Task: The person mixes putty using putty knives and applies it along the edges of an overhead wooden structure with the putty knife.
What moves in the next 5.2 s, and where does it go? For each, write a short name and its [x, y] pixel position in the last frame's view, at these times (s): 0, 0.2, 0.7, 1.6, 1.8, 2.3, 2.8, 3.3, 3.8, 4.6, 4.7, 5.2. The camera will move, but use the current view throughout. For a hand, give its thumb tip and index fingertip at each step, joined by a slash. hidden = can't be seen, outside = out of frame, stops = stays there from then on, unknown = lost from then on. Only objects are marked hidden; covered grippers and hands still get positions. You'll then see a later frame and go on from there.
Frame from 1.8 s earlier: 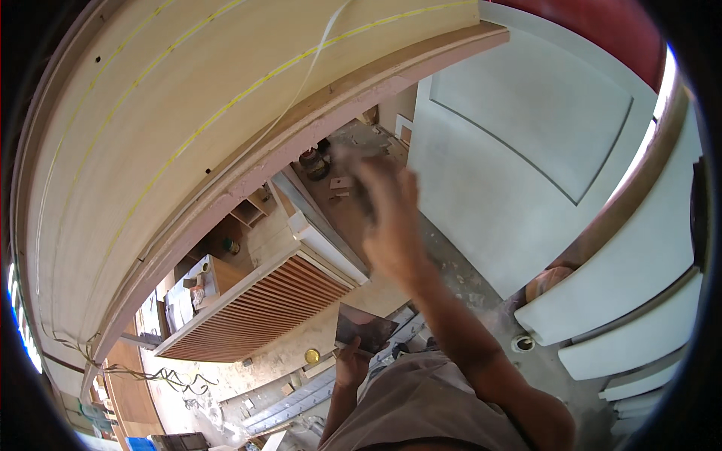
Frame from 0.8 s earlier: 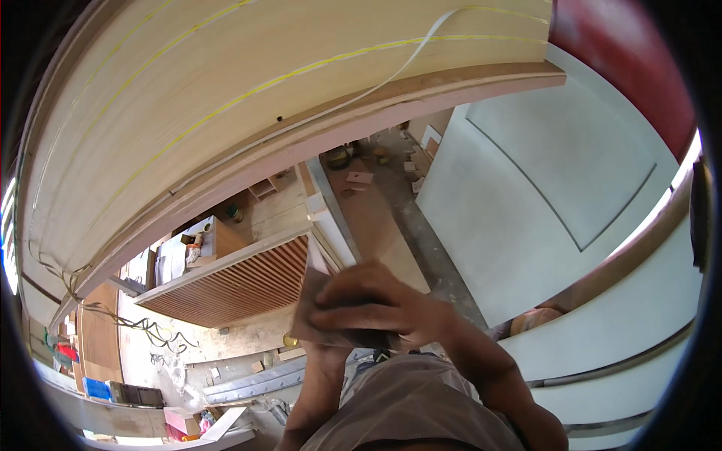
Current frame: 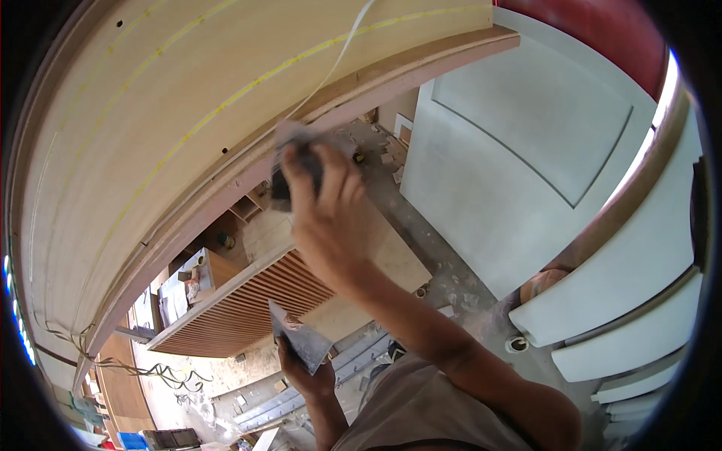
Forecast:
wide steel putty knife with black grip: [298, 167] [264, 216] [389, 181] [322, 308] [400, 189] [415, 90] [307, 145] [265, 243] [377, 191] [261, 269] [274, 322] [462, 110]
wide steel putty knife with black grip: [299, 337] [290, 331] [293, 334] [304, 307] [315, 323] [329, 308] [330, 311] [316, 324] [283, 330] [273, 335] [290, 355] [319, 325]
left hand: [278, 339]/[287, 322] [272, 336]/[283, 319] [260, 331]/[276, 304] [308, 312]/[311, 291] [274, 311]/[293, 290] [301, 300]/[316, 278] [301, 306]/[317, 285] [286, 316]/[303, 295] [251, 327]/[271, 304] [253, 338]/[262, 320] [262, 332]/[271, 312] [288, 318]/[304, 296]
right hand: [314, 190]/[298, 145] [273, 243]/[242, 204] [392, 202]/[375, 166] [348, 328]/[310, 315] [425, 213]/[389, 191] [440, 94]/[404, 83] [337, 165]/[309, 150] [276, 254]/[260, 232] [375, 211]/[376, 186] [285, 289]/[237, 255] [299, 323]/[250, 302] [492, 130]/[457, 107]

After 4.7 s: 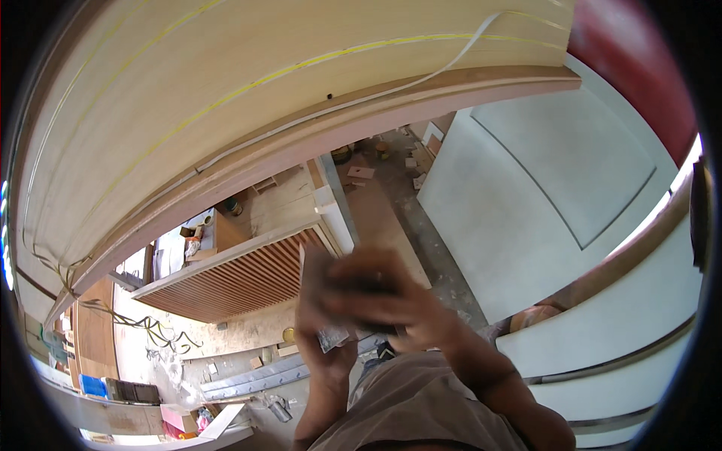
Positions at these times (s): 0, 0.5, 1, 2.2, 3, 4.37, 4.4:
wide steel putty knife with black grip: [344, 290] [541, 132] [428, 129] [514, 229] [515, 266] [548, 100] [540, 102]
wide steel putty knife with black grip: [329, 331] [368, 303] [370, 288] [468, 295] [460, 261] [403, 296] [403, 296]
left hand: [302, 302]/[317, 282] [338, 291]/[356, 271] [346, 276]/[362, 259] [441, 297]/[444, 283] [445, 276]/[476, 248] [402, 305]/[405, 287] [403, 305]/[405, 287]
right hand: [362, 296]/[331, 262] [560, 156]/[537, 128] [464, 157]/[427, 123] [526, 237]/[516, 235] [534, 256]/[515, 245] [540, 116]/[560, 88] [531, 123]/[550, 92]

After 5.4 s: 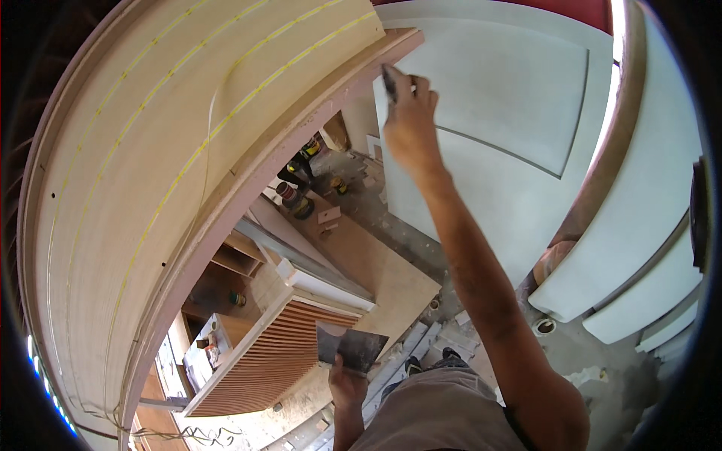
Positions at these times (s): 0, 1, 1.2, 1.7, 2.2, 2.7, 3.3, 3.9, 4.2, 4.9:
wide steel putty knife with black grip: [388, 82] [347, 271] [410, 87] [289, 183] [350, 305] [369, 95] [311, 295] [357, 111] [354, 111] [279, 221]
wide steel putty knife with black grip: [349, 347] [313, 323] [317, 326] [305, 352] [326, 321] [369, 295] [322, 315] [308, 333] [308, 337] [315, 340]
left hand: [335, 352]/[344, 337] [279, 316]/[298, 292] [280, 325]/[297, 299] [289, 349]/[294, 331] [300, 323]/[314, 303] [343, 290]/[358, 278] [290, 306]/[306, 283] [279, 329]/[290, 306] [283, 335]/[290, 316] [286, 337]/[301, 314]
right hand: [395, 109]/[391, 69] [370, 273]/[331, 250] [412, 120]/[400, 77] [299, 206]/[286, 160] [371, 316]/[334, 305] [402, 85]/[370, 81] [348, 296]/[304, 291] [385, 109]/[351, 99] [383, 109]/[346, 98] [319, 235]/[278, 218]

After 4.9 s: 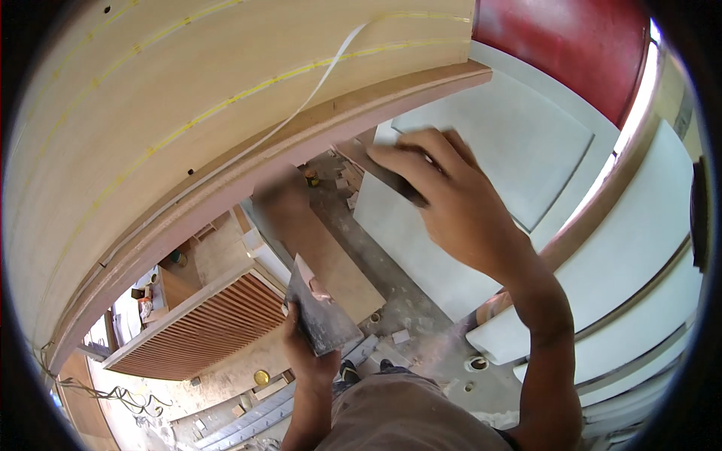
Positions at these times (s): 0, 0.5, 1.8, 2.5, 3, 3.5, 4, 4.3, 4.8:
wide steel putty knife with black grip: [381, 167] [440, 199] [348, 292] [439, 236] [485, 95] [482, 87] [490, 88] [455, 88] [448, 248]
wide steel putty knife with black grip: [319, 311] [299, 333] [323, 305] [376, 294] [341, 336] [342, 335] [338, 339] [347, 324] [406, 257]
left hand: [289, 302]/[307, 281] [266, 313]/[283, 300] [294, 298]/[314, 277] [374, 317]/[375, 295] [328, 337]/[331, 340] [327, 331]/[332, 335] [324, 337]/[329, 344] [325, 316]/[332, 310] [389, 245]/[399, 231]
right hand: [413, 193]/[387, 163] [442, 187]/[443, 194] [365, 302]/[343, 279] [448, 231]/[438, 235] [479, 105]/[486, 84] [476, 100]/[490, 78] [486, 97]/[495, 78] [452, 106]/[467, 85] [445, 261]/[449, 227]

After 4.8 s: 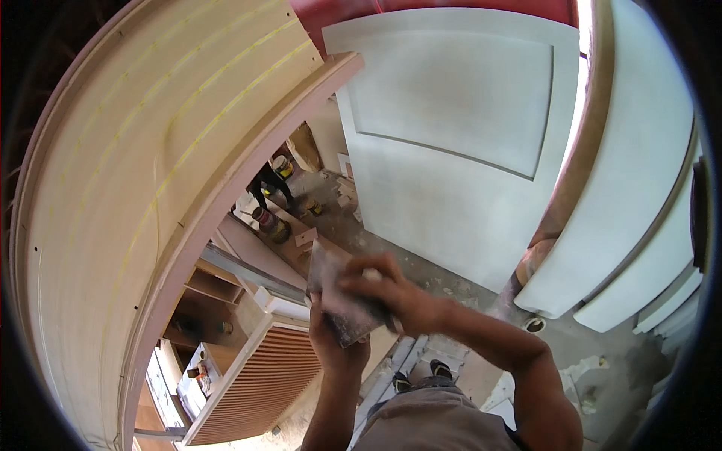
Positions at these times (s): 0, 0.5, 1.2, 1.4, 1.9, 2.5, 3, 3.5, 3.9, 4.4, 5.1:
wide steel putty knife with black grip: [359, 295] [373, 278] [363, 78] [356, 100] [369, 80] [308, 147] [350, 176] [330, 95] [289, 168] [365, 123] [290, 141]
wide steel putty knife with black grip: [338, 304] [337, 292] [329, 362] [328, 364] [332, 363] [320, 333] [311, 329] [312, 366] [309, 337] [305, 336] [300, 353]
left hand: [310, 302]/[327, 278] [344, 303]/[342, 269] [337, 371]/[329, 355] [334, 371]/[326, 357] [335, 369]/[329, 358] [295, 336]/[311, 318] [272, 324]/[290, 297] [285, 363]/[299, 347] [279, 333]/[295, 312] [262, 336]/[282, 304] [275, 348]/[285, 332]
right hand: [370, 303]/[339, 280] [396, 267]/[381, 263] [367, 90]/[370, 65] [366, 107]/[362, 80] [369, 96]/[369, 66] [324, 166]/[318, 127] [367, 193]/[343, 171] [337, 119]/[342, 81] [305, 191]/[290, 150] [374, 146]/[356, 120] [305, 168]/[295, 124]

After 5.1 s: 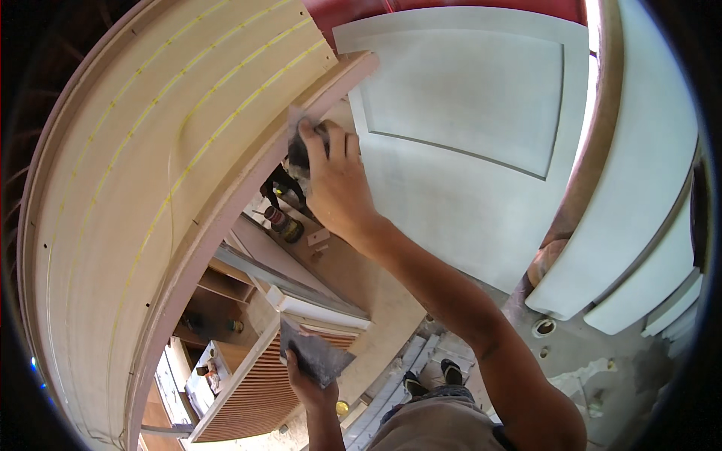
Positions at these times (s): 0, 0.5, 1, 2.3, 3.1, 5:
wide steel putty knife with black grip: [305, 140] [353, 257] [357, 82] [398, 54] [389, 66] [375, 84]
wide steel putty knife with black grip: [312, 353] [326, 336] [311, 365] [357, 355] [354, 361] [355, 362]
left hand: [287, 348]/[298, 331] [288, 332]/[306, 302] [285, 363]/[295, 342] [326, 352]/[342, 333] [328, 356]/[340, 343] [333, 362]/[343, 347]
right hand: [320, 168]/[310, 124] [374, 245]/[339, 235] [364, 109]/[362, 69] [426, 53]/[396, 42] [420, 67]/[385, 54] [393, 75]/[359, 68]

